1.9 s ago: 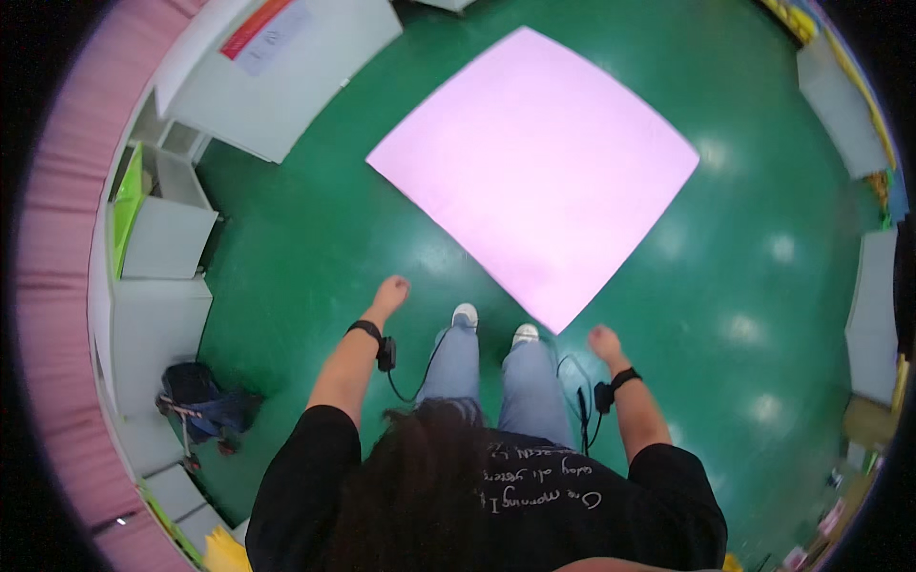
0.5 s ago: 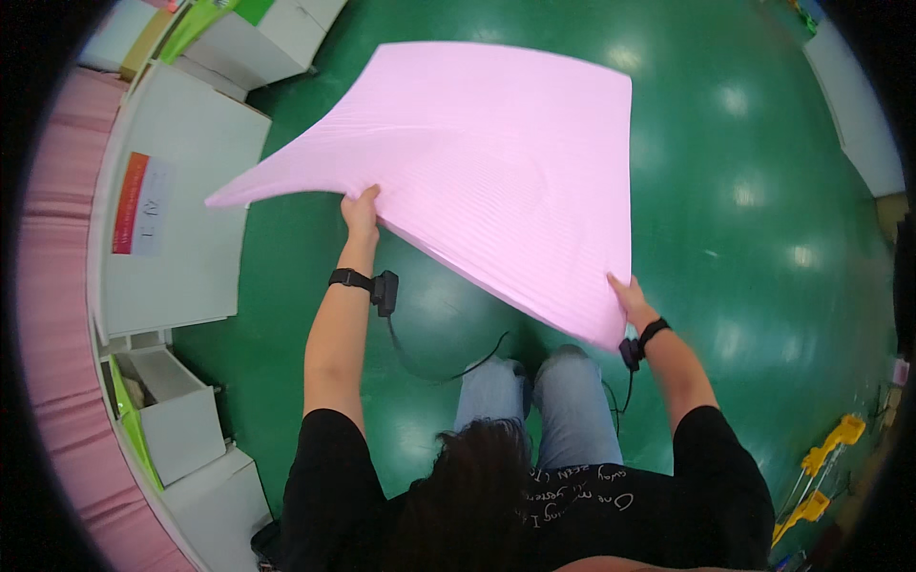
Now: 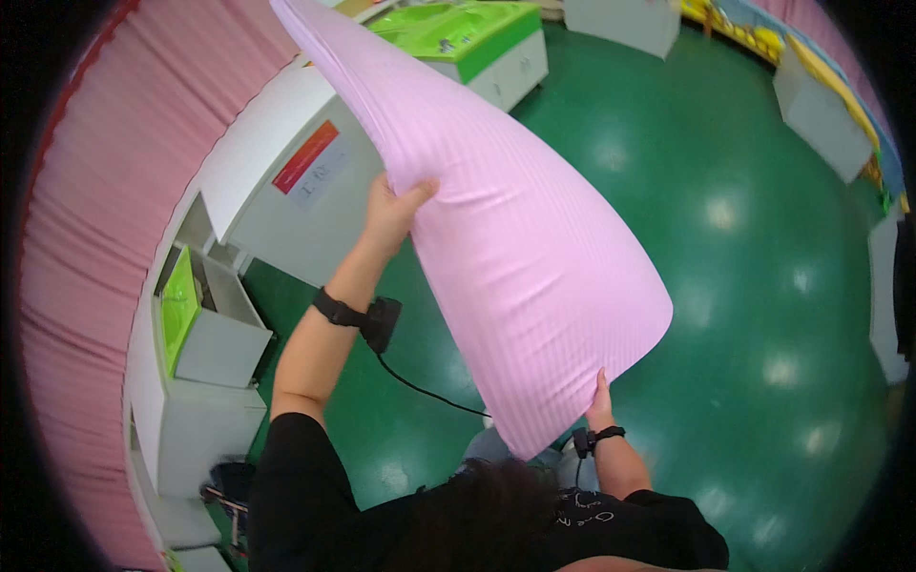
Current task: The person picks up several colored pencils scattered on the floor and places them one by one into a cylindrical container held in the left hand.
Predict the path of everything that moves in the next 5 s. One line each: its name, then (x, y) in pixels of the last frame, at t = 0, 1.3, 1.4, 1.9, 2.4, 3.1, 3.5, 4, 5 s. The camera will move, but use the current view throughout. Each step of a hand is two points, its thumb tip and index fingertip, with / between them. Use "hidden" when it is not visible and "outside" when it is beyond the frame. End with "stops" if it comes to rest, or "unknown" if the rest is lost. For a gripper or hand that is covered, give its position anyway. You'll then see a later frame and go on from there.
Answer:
pink fabric-covered mat: (508, 243) (267, 175) (275, 167) (307, 142) (288, 147) (292, 121) (306, 101) (339, 63) hidden
left hand: (426, 181)/(424, 167) (259, 258)/(257, 263) (271, 252)/(271, 256) (282, 205)/(286, 207) (295, 208)/(297, 213) (301, 176)/(306, 177) (314, 152)/(326, 157) (397, 76)/(401, 81) (561, 105)/(562, 113)
right hand: (594, 366)/(579, 363) (376, 101)/(388, 90) (389, 102)/(401, 92) (410, 97)/(420, 92) (385, 85)/(392, 77) (391, 86)/(401, 85) (396, 82)/(402, 78) (489, 55)/(493, 59) (549, 186)/(552, 194)

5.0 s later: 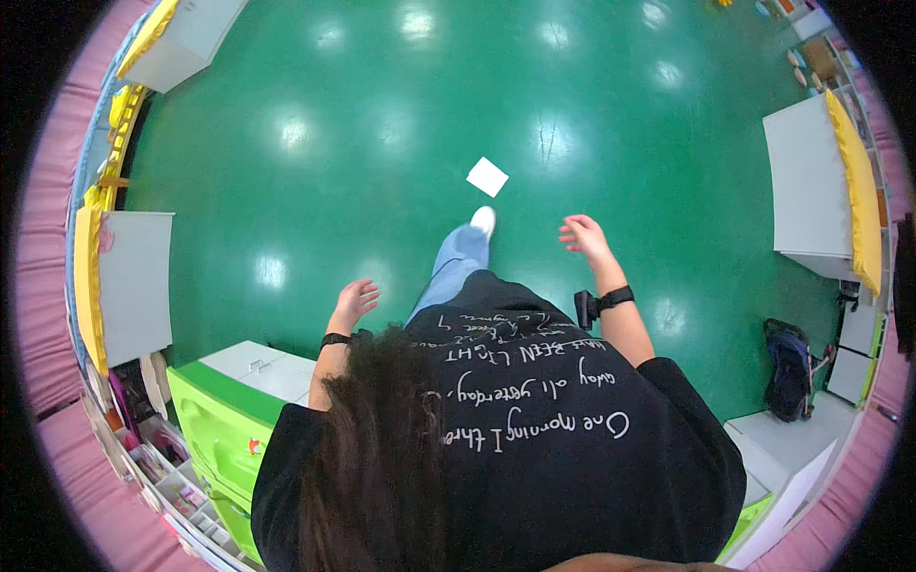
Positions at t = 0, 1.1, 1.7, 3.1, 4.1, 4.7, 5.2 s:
left hand: (362, 282)/(369, 281) (589, 44)/(586, 48) (622, 15)/(620, 19) outside outside outside outside
right hand: (567, 220)/(564, 220) (746, 98)/(744, 98) (766, 58)/(763, 59) (779, 4)/(778, 6) unknown

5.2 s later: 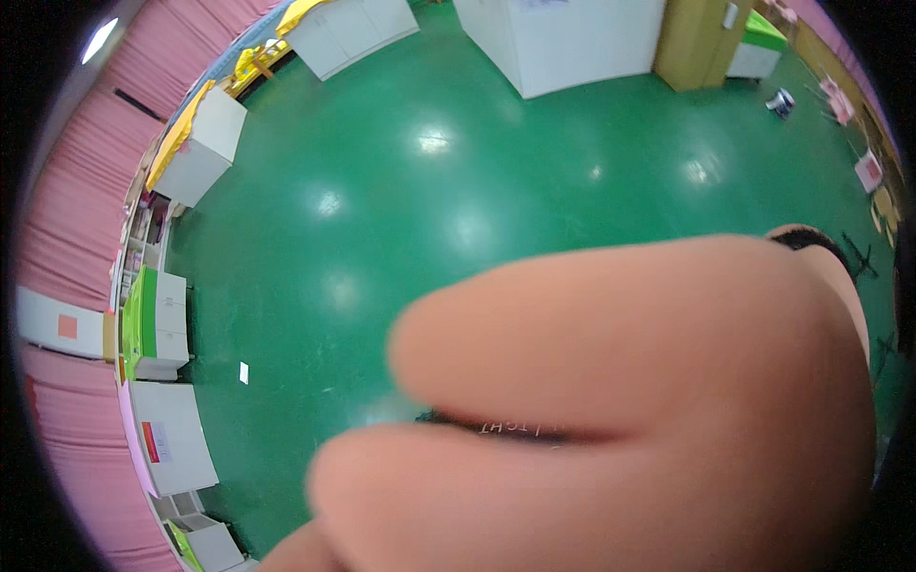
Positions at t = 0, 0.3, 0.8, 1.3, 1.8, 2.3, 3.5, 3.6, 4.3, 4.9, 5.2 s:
left hand: (435, 404)/(439, 405) (419, 325)/(422, 327) (416, 203)/(420, 206) (404, 154)/(409, 154) (383, 77)/(386, 79) (388, 57)/(391, 59) outside outside outside outside outside
right hand: (473, 523)/(444, 545) (376, 7)/(349, 20) outside outside outside outside outside outside outside outside outside

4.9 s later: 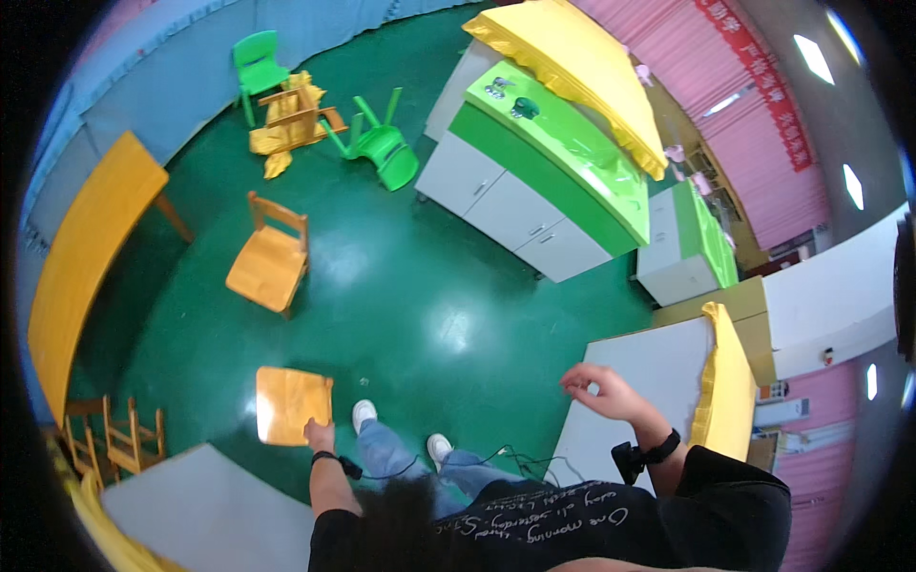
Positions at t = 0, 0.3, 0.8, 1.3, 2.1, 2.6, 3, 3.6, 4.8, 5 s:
small wooden chair: (298, 406) (288, 401) (285, 395) (358, 385) (544, 483) (542, 554) outside outside outside outside
left hand: (331, 422)/(311, 416) (336, 402)/(324, 395) (296, 389)/(295, 396) (377, 365)/(367, 375) (546, 495)/(541, 488) (544, 561)/(544, 553) outside outside outside outside
right hand: (580, 383)/(570, 376) (526, 375)/(519, 369) (559, 389)/(555, 382) (650, 507)/(649, 501) outside outside outside outside outside outside

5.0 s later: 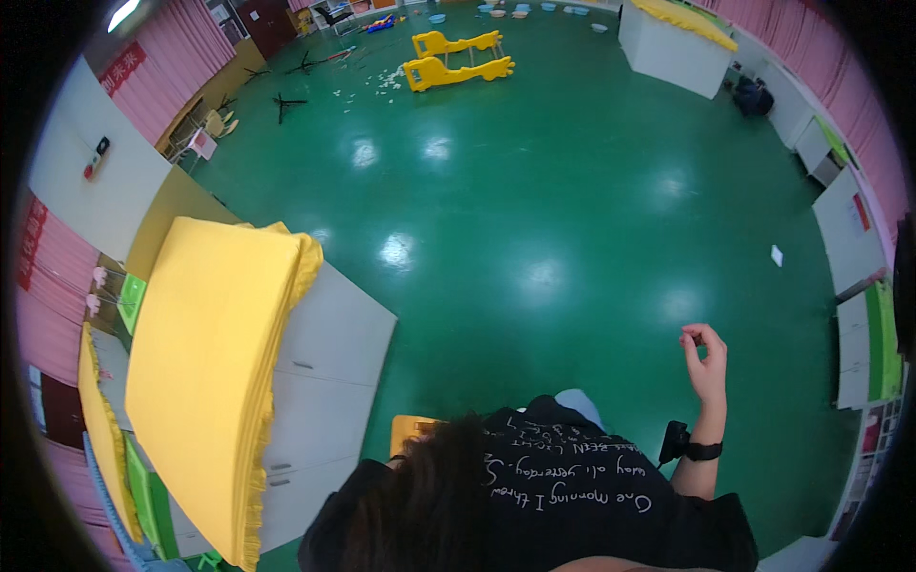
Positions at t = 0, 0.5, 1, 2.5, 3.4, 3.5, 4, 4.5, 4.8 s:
small wooden chair: (415, 433) (443, 325) (427, 272) hidden hidden (332, 88) (317, 83) (318, 66) (326, 55)
left hand: (428, 425)/(433, 432) (446, 329)/(452, 335) (439, 260)/(446, 262) unknown
right hand: (689, 336)/(687, 332) (629, 153)/(626, 151) (513, 77)/(510, 76) (389, 20)/(388, 21) (359, 18)/(358, 19) (357, 17)/(356, 18) (354, 14)/(353, 15) (353, 5)/(353, 6) (360, 3)/(360, 4)

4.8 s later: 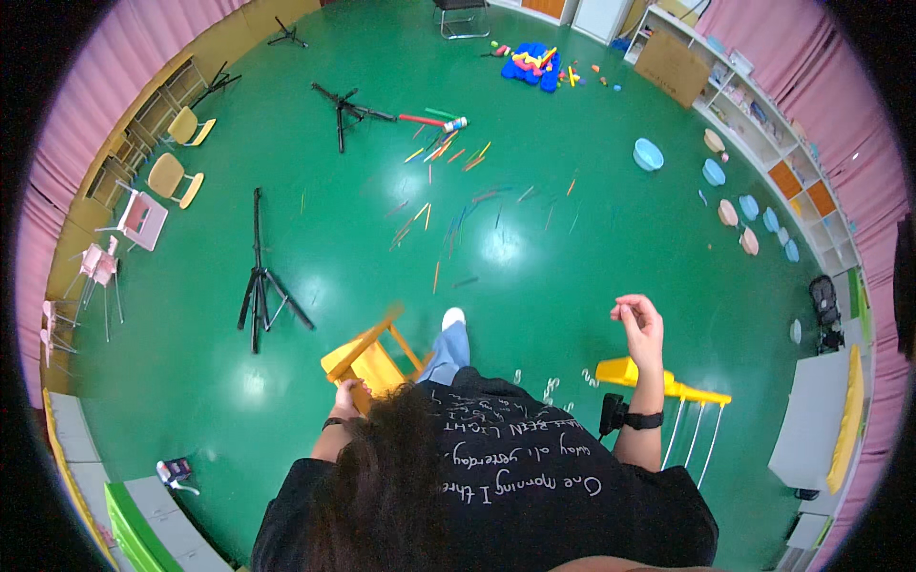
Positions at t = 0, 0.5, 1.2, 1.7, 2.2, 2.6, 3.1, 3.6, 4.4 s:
small wooden chair: (371, 363) (387, 279) (470, 157) (482, 126) (493, 104) (529, 93) (545, 94) (525, 90) (520, 86)
left hand: (354, 378)/(362, 379) (390, 277)/(396, 281) (457, 159)/(462, 162) (487, 121)/(489, 122) (517, 107)/(514, 114) (543, 90)/(545, 96) (544, 92)/(546, 93) (533, 84)/(533, 89) (534, 76)/(532, 81)
right hand: (622, 307)/(619, 304) (641, 173)/(639, 171) (647, 81)/(645, 80) (630, 47)/(629, 47) (564, 2)/(562, 3) outside outside stops

